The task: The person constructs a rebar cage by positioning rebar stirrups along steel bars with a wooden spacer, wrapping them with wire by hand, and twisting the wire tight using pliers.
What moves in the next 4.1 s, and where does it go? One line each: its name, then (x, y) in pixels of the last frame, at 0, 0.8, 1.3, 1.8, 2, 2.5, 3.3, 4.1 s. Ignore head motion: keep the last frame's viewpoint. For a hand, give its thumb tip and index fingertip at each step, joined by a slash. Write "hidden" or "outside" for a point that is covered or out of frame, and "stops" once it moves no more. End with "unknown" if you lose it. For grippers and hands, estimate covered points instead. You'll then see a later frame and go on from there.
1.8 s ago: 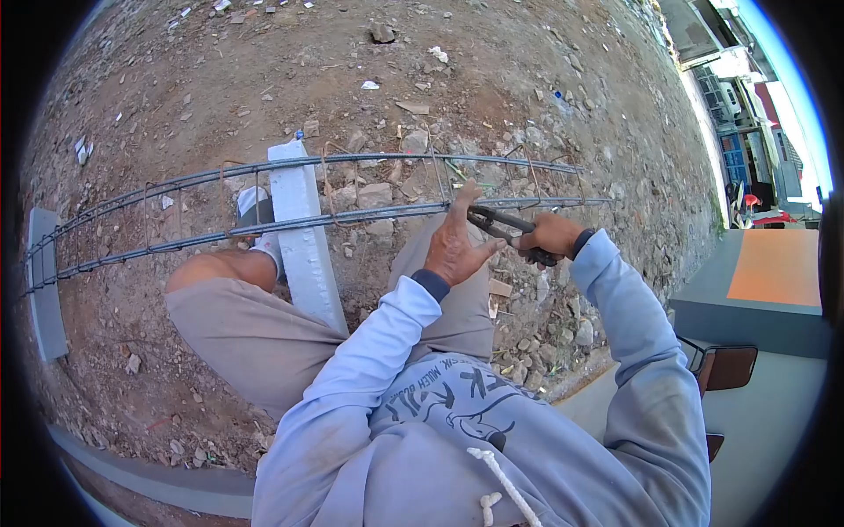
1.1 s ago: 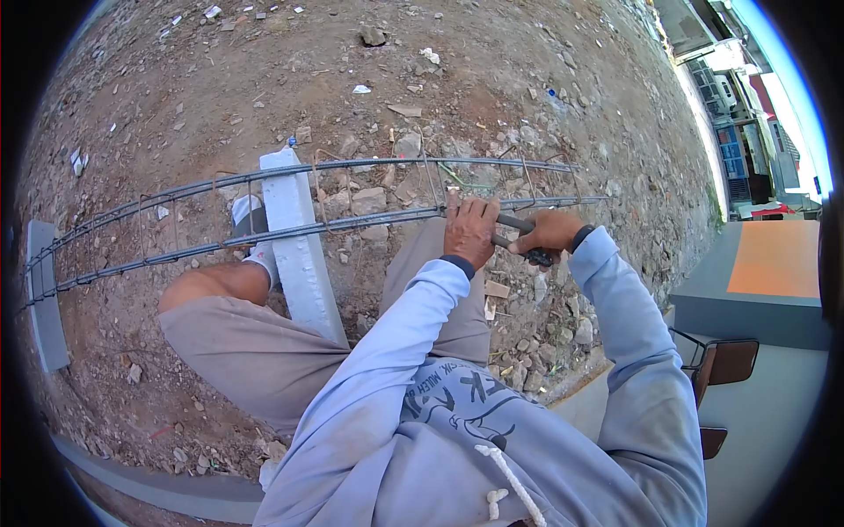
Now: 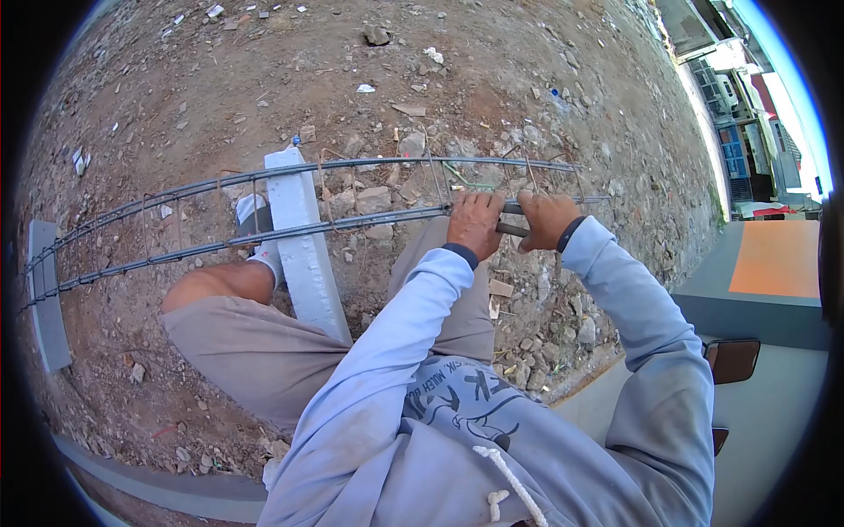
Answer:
dark metal pliers: (508, 216) (496, 208) (485, 241) (484, 234) (489, 246) (512, 271) (537, 272) (537, 272)
left hand: (495, 227)/(499, 201) (426, 221)/(430, 196) (419, 227)/(428, 201) (450, 207)/(447, 216) (465, 215)/(465, 227) (474, 237)/(469, 246) (495, 220)/(492, 227) (484, 218)/(481, 223)
right hand: (528, 237)/(527, 206) (529, 207)/(530, 201) (497, 265)/(516, 271) (493, 265)/(503, 263) (498, 275)/(506, 274) (510, 293)/(514, 294) (494, 261)/(486, 262) (487, 267)/(482, 282)

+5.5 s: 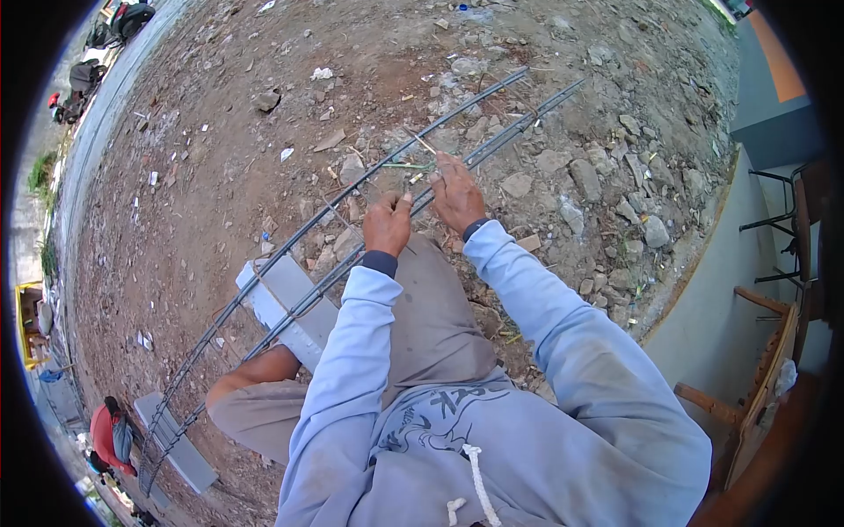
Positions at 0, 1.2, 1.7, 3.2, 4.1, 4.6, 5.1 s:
dark metal pliers: hidden (533, 189) (514, 179) (514, 236) stops
thin tie wire: (406, 192) (415, 197) (412, 192) (447, 215) (461, 186) (448, 179) (448, 177)
left hand: (406, 196)/(401, 201) (413, 201)/(409, 207) (410, 195)/(409, 203) (439, 187)/(442, 192) (455, 176)/(433, 181) (448, 181)/(434, 185) (445, 185)/(437, 188)
right hand: (434, 179)/(445, 154) (533, 211)/(530, 202) (513, 196)/(511, 195) (459, 225)/(446, 225) (481, 196)/(481, 197) (448, 180)/(460, 178) (457, 182)/(459, 179)

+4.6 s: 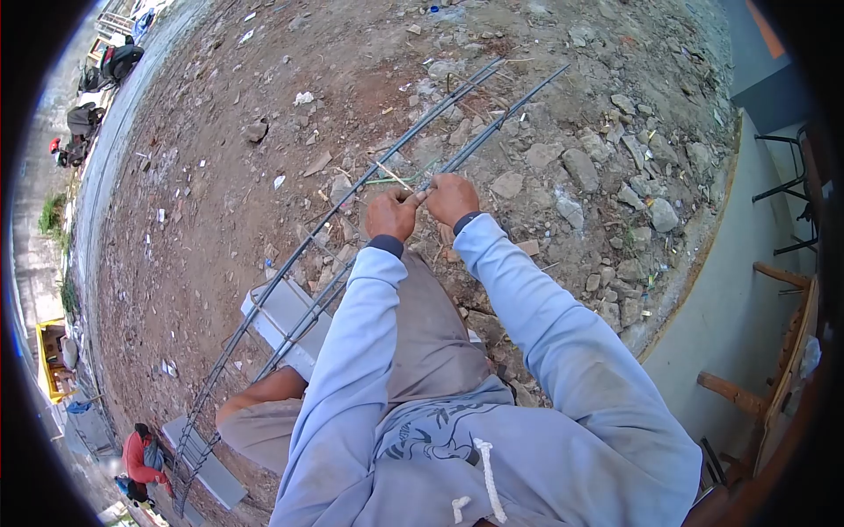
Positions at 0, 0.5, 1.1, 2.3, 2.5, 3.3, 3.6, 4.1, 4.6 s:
left hand: (421, 195)/(409, 200) (420, 199)/(414, 202) (414, 187)/(421, 198) (412, 193)/(402, 190) (413, 193)/(411, 196) (408, 188)/(412, 191) (414, 202)/(417, 203) (417, 209)/(408, 204) (419, 213)/(409, 207)
right hand: (422, 194)/(435, 189) (430, 195)/(432, 191) (430, 199)/(425, 191) (422, 210)/(423, 199) (423, 212)/(422, 199) (428, 205)/(428, 199) (426, 202)/(428, 200) (416, 202)/(420, 198) (404, 193)/(415, 189)

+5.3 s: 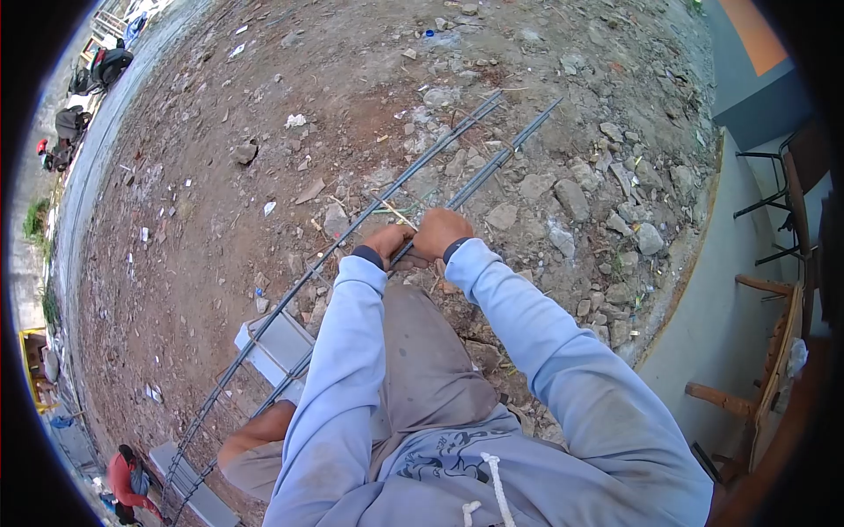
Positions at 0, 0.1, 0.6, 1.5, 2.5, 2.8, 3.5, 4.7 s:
thin tie wire: (413, 235) (415, 232) (419, 231) (421, 229) (420, 230) (423, 233) (407, 233) (435, 229)
left hand: (415, 231)/(426, 242) (417, 234)/(427, 244) (416, 232)/(428, 241) (411, 230)/(413, 229) (412, 246)/(411, 231) (415, 255)/(420, 232) (413, 258)/(420, 247) (414, 259)/(405, 234)
right hand: (422, 236)/(431, 232) (423, 237)/(432, 233) (427, 234)/(432, 235) (427, 231)/(431, 231) (425, 241)/(431, 239) (435, 249)/(436, 241) (424, 241)/(416, 233) (458, 229)/(462, 243)

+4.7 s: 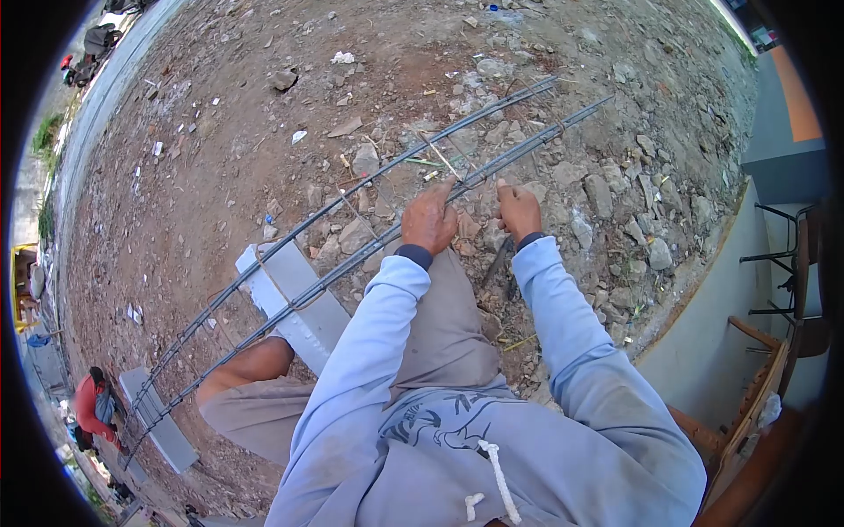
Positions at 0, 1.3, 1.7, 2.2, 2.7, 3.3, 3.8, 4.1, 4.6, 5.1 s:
dark metal pliers: (500, 261) (561, 255) (572, 232) (582, 221) (507, 254) (514, 207) (477, 203) (466, 191) (468, 202) (420, 211)
thin tie wire: (477, 183) (470, 180) (466, 178) (464, 183) stops
left hand: (453, 206)/(450, 180) (466, 191)/(463, 181) (465, 191)/(463, 179) (540, 213)/(519, 178) (495, 233)/(477, 214) (490, 179)/(523, 188) (484, 169)/(509, 164) (475, 156)/(509, 160) (486, 152)/(515, 165) (480, 215)/(451, 171)
right hand: (498, 190)/(496, 205) (549, 257)/(547, 259) (570, 260)/(565, 244) (574, 289)/(569, 265) (527, 290)/(515, 282) (530, 168)/(540, 162) (478, 153)/(484, 153) (489, 158)/(496, 152) (527, 186)/(502, 143) (508, 193)/(518, 189)

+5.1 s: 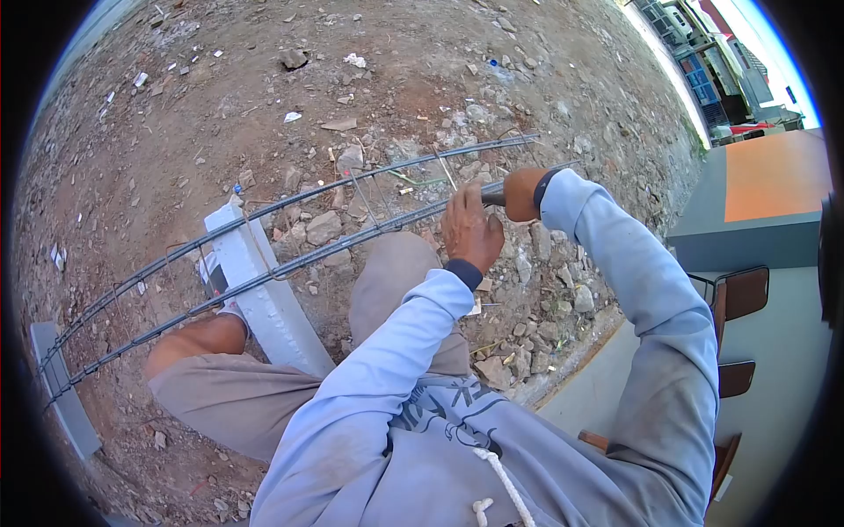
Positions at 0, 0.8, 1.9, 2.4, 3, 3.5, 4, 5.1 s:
dark metal pliers: (492, 195) (496, 240) (514, 200) (522, 205) hidden hidden (541, 182) (519, 194)
left hand: (489, 221)/(478, 181) (498, 250)/(506, 214) (516, 217)/(515, 176) (524, 211)/(526, 177) (529, 221)/(528, 210) (515, 213)/(503, 182) (532, 202)/(533, 164) (508, 209)/(510, 187)
right hand: (520, 207)/(522, 208) (497, 250)/(504, 270) (525, 214)/(533, 185) (539, 203)/(547, 183) (536, 217)/(535, 216) (520, 219)/(518, 205) (525, 192)/(535, 162) (518, 210)/(523, 184)

